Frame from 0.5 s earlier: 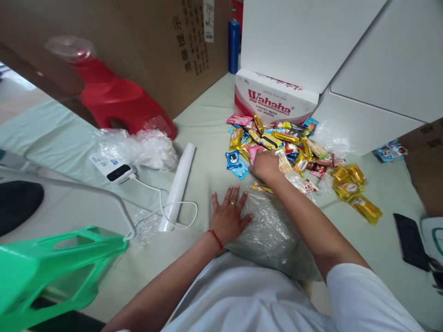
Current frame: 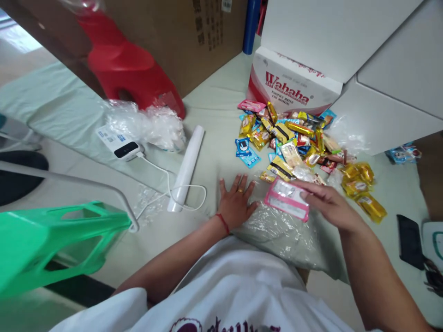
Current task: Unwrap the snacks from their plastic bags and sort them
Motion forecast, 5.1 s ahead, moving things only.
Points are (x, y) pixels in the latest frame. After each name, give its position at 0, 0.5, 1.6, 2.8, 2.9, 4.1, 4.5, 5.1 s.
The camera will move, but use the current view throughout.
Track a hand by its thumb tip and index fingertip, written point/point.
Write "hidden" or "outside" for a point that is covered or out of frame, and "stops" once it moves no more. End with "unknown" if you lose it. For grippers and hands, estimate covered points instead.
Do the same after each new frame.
pink snack packet: (287, 199) (275, 203) (277, 205) (275, 208) (275, 206) (280, 209) (279, 208) (284, 216)
pink snack packet: (252, 106) (252, 106) (251, 91) (275, 205) (275, 204) (280, 206) (279, 205) (283, 213)
clear plastic wrap sheet: (280, 229) (278, 226) (276, 216) (271, 220) (272, 220) (280, 207) (277, 203) (269, 198)
left hand: (258, 203)/(255, 183) (254, 199)/(254, 182) (250, 206)/(250, 184) (252, 210)/(249, 184) (252, 209)/(249, 183) (248, 192)/(244, 199) (233, 193)/(237, 188) (269, 211)/(279, 203)
right hand: (300, 190)/(289, 180) (273, 213)/(276, 194) (256, 96)/(258, 96) (278, 218)/(276, 196) (277, 218)/(276, 195) (311, 206)/(305, 207) (289, 185)/(288, 171) (281, 201)/(272, 195)

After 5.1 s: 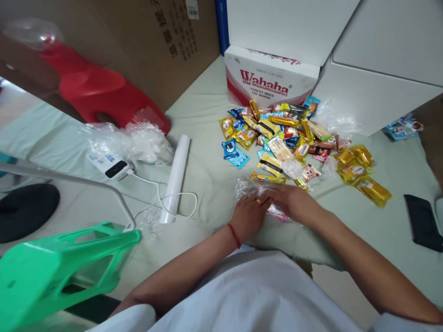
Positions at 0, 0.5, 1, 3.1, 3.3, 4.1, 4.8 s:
pink snack packet: (278, 212) (265, 200) (275, 201) hidden hidden (410, 130) (410, 130)
pink snack packet: (277, 209) (265, 198) (276, 199) hidden hidden (410, 128) (410, 128)
clear plastic wrap sheet: (262, 196) (269, 199) (282, 202) hidden hidden (410, 129) (410, 129)
left hand: (263, 209)/(273, 200) (239, 180)/(238, 179) (265, 195)/(268, 201) (231, 199)/(234, 198) (231, 199)/(235, 198) (274, 180)/(267, 180) (269, 180)/(260, 180)
right hand: (274, 198)/(264, 192) (274, 215)/(260, 207) (272, 219)/(262, 213) unknown

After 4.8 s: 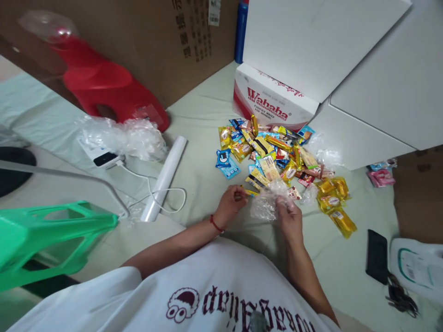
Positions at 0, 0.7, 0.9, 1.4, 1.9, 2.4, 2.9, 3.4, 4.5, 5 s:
clear plastic wrap sheet: (267, 206) (263, 208) (280, 206) (269, 202) (270, 206) (264, 208) (239, 198) (251, 211) (256, 223) (256, 218)
left hand: (252, 200)/(245, 198) (249, 194)/(244, 202) (239, 189)/(237, 197) (272, 197)/(265, 203) (255, 189)/(259, 200) (238, 193)/(235, 193) (230, 182)/(234, 194) (227, 188)/(226, 191) (238, 213)/(243, 197) (239, 210)/(244, 193)
right hand: (276, 202)/(272, 199) (282, 202)/(281, 204) (295, 204)/(293, 208) (271, 216)/(272, 204) (293, 216)/(293, 215) (303, 207)/(304, 207) (246, 198)/(240, 193) (264, 244)/(258, 242) (271, 254)/(263, 245) (278, 158)/(275, 142)

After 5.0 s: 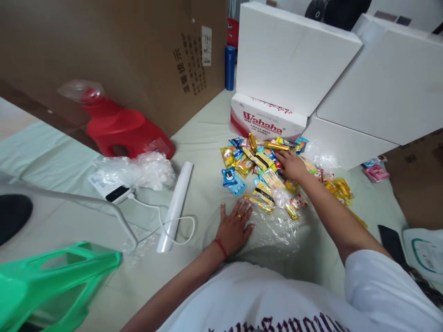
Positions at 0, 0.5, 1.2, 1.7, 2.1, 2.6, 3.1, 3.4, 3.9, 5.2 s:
clear plastic wrap sheet: (270, 231) (270, 235) (259, 241) (262, 242) (261, 233) (260, 227) (260, 225) (251, 223) (274, 236) (387, 211)
red and white snack packet: hidden (305, 192) (258, 230) (259, 232) (260, 232) (259, 227) (259, 228) (254, 221) (263, 228) (394, 213)
left hand: (252, 225)/(254, 207) (253, 224)/(255, 209) (240, 224)/(243, 209) (230, 269)/(242, 246) (231, 237)/(233, 237) (235, 215)/(233, 217) (237, 216)/(228, 192) (234, 217)/(237, 214) (251, 230)/(257, 231) (241, 228)/(245, 228)
right hand: (280, 169)/(275, 154) (310, 193)/(307, 185) (260, 240)/(252, 228) (277, 275)/(269, 266) (287, 251)/(281, 250) (280, 225)/(281, 223) (260, 210)/(260, 212) (257, 236)/(249, 227) (257, 257)/(248, 244) (387, 219)/(389, 220)

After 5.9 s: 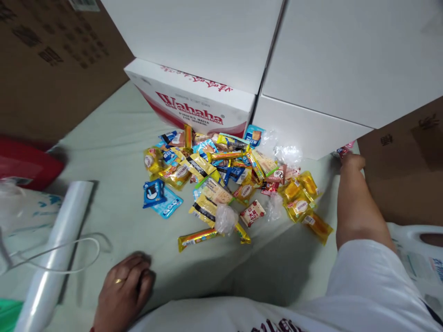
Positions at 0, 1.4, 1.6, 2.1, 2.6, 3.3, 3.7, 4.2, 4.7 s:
clear plastic wrap sheet: (225, 219) (227, 260) (228, 256) (229, 270) (213, 285) (199, 288) (199, 276) (223, 263) (208, 264)
left hand: (149, 270)/(151, 267) (204, 264)/(207, 240) (192, 255)/(188, 249) (207, 307)/(208, 288) (195, 269)/(194, 262) (183, 265)/(184, 273) (175, 253)/(174, 262) (178, 249)/(177, 257) (189, 257)/(183, 263)
right hand: (350, 150)/(343, 151) (245, 286)/(255, 273) (241, 276)/(244, 272) (245, 298)/(248, 290) (250, 257)/(250, 248) (208, 270)/(208, 266) (220, 282)/(219, 276) (274, 259)/(275, 249) (192, 289)/(186, 287)

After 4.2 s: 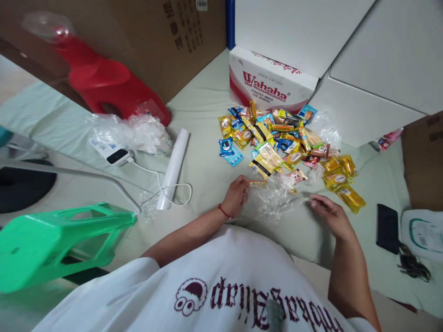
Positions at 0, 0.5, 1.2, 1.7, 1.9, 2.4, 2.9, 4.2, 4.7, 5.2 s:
clear plastic wrap sheet: (276, 198) (265, 197) (278, 217) (275, 214) (276, 217) (278, 224) (267, 222) (271, 213) stops
long gold snack stick: (257, 184) (256, 184) (250, 188) (249, 187) (250, 184) (248, 184) (245, 172) stops
left hand: (251, 177)/(246, 186) (256, 185)/(250, 190) (240, 181)/(241, 191) (244, 184)/(249, 189) (247, 179)/(251, 186) (247, 182)/(245, 175) (255, 200)/(262, 195) (266, 196)/(271, 185) stops
right hand: (316, 202)/(314, 199) (256, 206)/(250, 207) (326, 243)/(319, 246) (270, 234)/(264, 219) (252, 272)/(241, 254) (241, 218)/(238, 205) (266, 211)/(259, 205) (283, 132)/(281, 130) (265, 137)/(270, 130) (301, 137)/(302, 138)

